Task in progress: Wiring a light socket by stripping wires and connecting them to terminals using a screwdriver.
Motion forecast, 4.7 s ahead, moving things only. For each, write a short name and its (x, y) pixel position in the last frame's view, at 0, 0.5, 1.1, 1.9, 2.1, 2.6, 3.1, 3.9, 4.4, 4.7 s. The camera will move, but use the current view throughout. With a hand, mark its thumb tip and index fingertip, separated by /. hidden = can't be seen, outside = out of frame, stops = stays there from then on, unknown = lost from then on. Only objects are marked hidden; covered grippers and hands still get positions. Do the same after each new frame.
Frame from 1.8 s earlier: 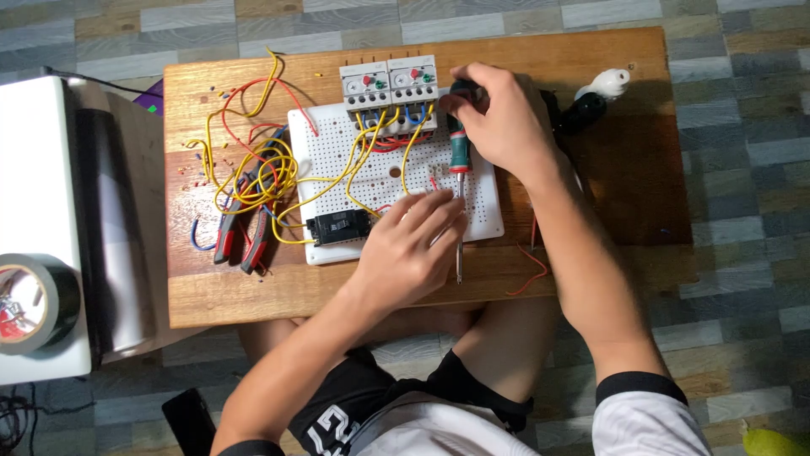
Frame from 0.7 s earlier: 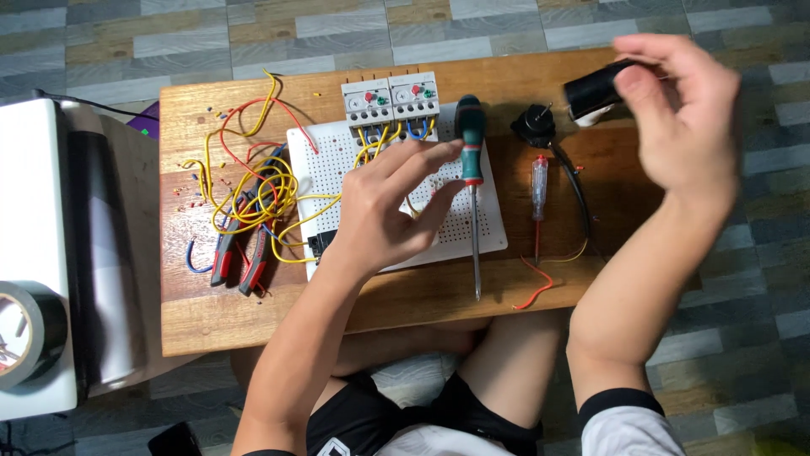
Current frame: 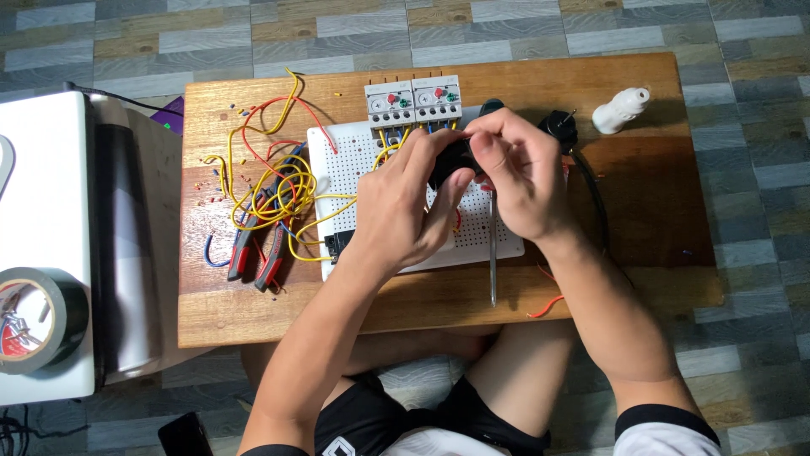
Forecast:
black light socket body: (448, 165) (452, 170) (476, 193) (441, 171) (439, 162) (445, 165) (444, 164) (438, 164) (458, 167) (471, 181)
black socket end cap: (501, 145) (480, 162) (495, 183) (476, 163) (475, 154) (475, 158) (474, 157) (519, 151) (537, 188) (532, 187)
left hand: (462, 171)/(462, 133) (463, 183)/(454, 152) (494, 202)/(481, 164) (439, 173)/(437, 156) (427, 160)/(429, 136) (434, 160)/(435, 140) (431, 156)/(436, 138) (430, 155)/(432, 150) (453, 184)/(459, 136) (469, 199)/(460, 161)
right hand: (479, 135)/(460, 137) (497, 150)/(469, 135) (516, 146)/(467, 168) (492, 197)/(480, 131) (462, 184)/(463, 118) (453, 191)/(461, 121) (450, 185)/(455, 134) (497, 172)/(511, 131) (528, 209)/(531, 178) (524, 207)/(524, 176)

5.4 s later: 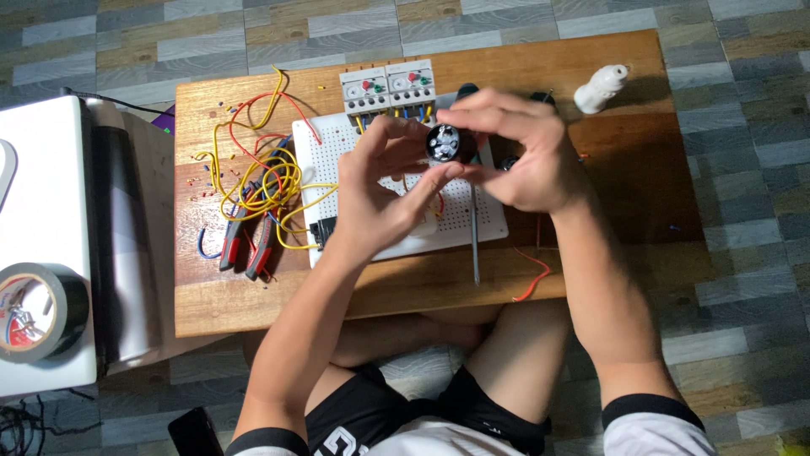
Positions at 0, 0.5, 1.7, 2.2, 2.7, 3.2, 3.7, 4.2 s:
black light socket body: (447, 143) (545, 76) (538, 78) (543, 78) (538, 77) stops
green-handled screwdriver: (473, 185) (469, 185) (396, 146) (393, 144) (397, 142) (397, 136) (396, 143) (397, 146)
left hand: (459, 169)/(424, 143) (482, 141)/(482, 152) (370, 174)/(362, 159) (367, 175)/(362, 154) (367, 174)/(362, 153) (364, 160)/(352, 147) (363, 177)/(356, 142) (365, 183)/(359, 139)
right hand: (445, 167)/(442, 115) (563, 105)/(538, 49) (554, 61)/(531, 71) (566, 51)/(541, 69) (560, 49)/(536, 69) (552, 44)/(535, 65) stops

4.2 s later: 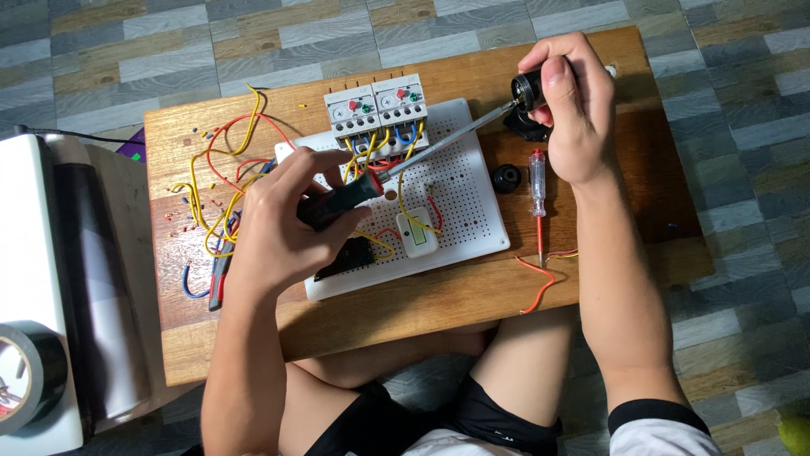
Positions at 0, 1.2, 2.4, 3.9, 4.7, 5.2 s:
left hand: (360, 213)/(351, 168) (359, 204)/(347, 167) stops
right hand: (551, 64)/(527, 72) (548, 90)/(529, 51) (550, 102)/(532, 54) (546, 103)/(530, 55) stops

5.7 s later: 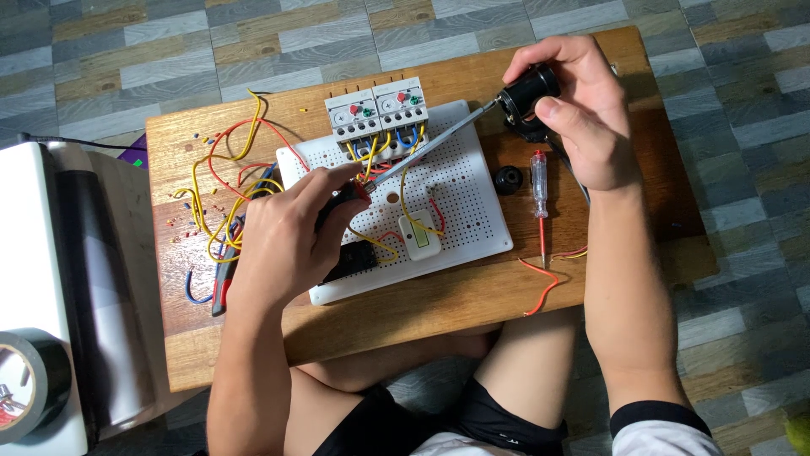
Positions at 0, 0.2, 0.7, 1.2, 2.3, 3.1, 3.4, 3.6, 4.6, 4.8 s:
left hand: (358, 201)/(358, 174) (372, 216)/(355, 165) (368, 214)/(352, 167) (360, 209)/(351, 166) (372, 208)/(361, 191) (370, 207)/(360, 190) (370, 206)/(357, 186) (369, 205)/(363, 186) (367, 213)/(357, 164) (365, 205)/(361, 174)

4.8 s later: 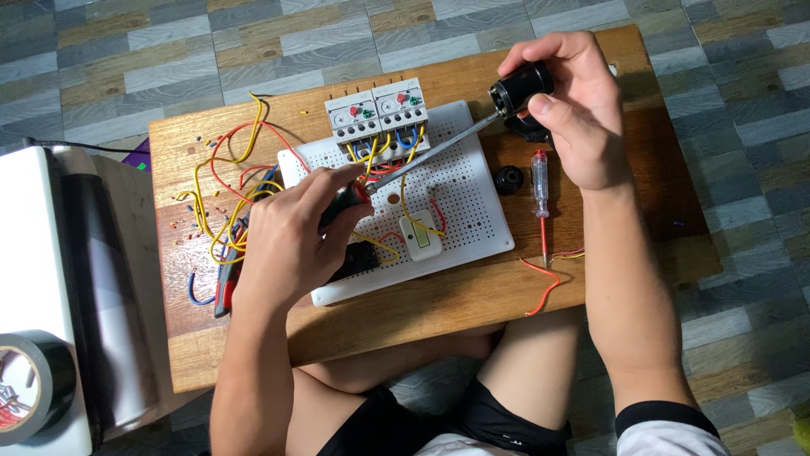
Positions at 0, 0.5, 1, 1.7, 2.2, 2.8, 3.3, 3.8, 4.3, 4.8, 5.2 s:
black light socket body: (521, 87) (522, 88) (521, 88) (518, 92) (518, 92) (518, 93) (516, 92) (515, 94) (512, 94) (507, 96) (525, 87)
left hand: (364, 205)/(361, 175) (365, 202)/(362, 172) (364, 202)/(363, 172) (378, 216)/(362, 175) (371, 210)/(360, 168) (371, 205)/(362, 175) (371, 204)/(366, 175) (367, 210)/(351, 170) (366, 207)/(363, 191) (338, 216)/(356, 174) (350, 211)/(357, 176)
right hand: (537, 104)/(532, 59) (538, 104)/(534, 59) (536, 103)/(531, 59) (534, 108)/(528, 61) (534, 108)/(528, 61) (535, 109)/(529, 62) (533, 108)/(527, 61) (530, 111)/(526, 63) (527, 110)/(522, 64) (521, 115)/(518, 65) (537, 106)/(539, 51)

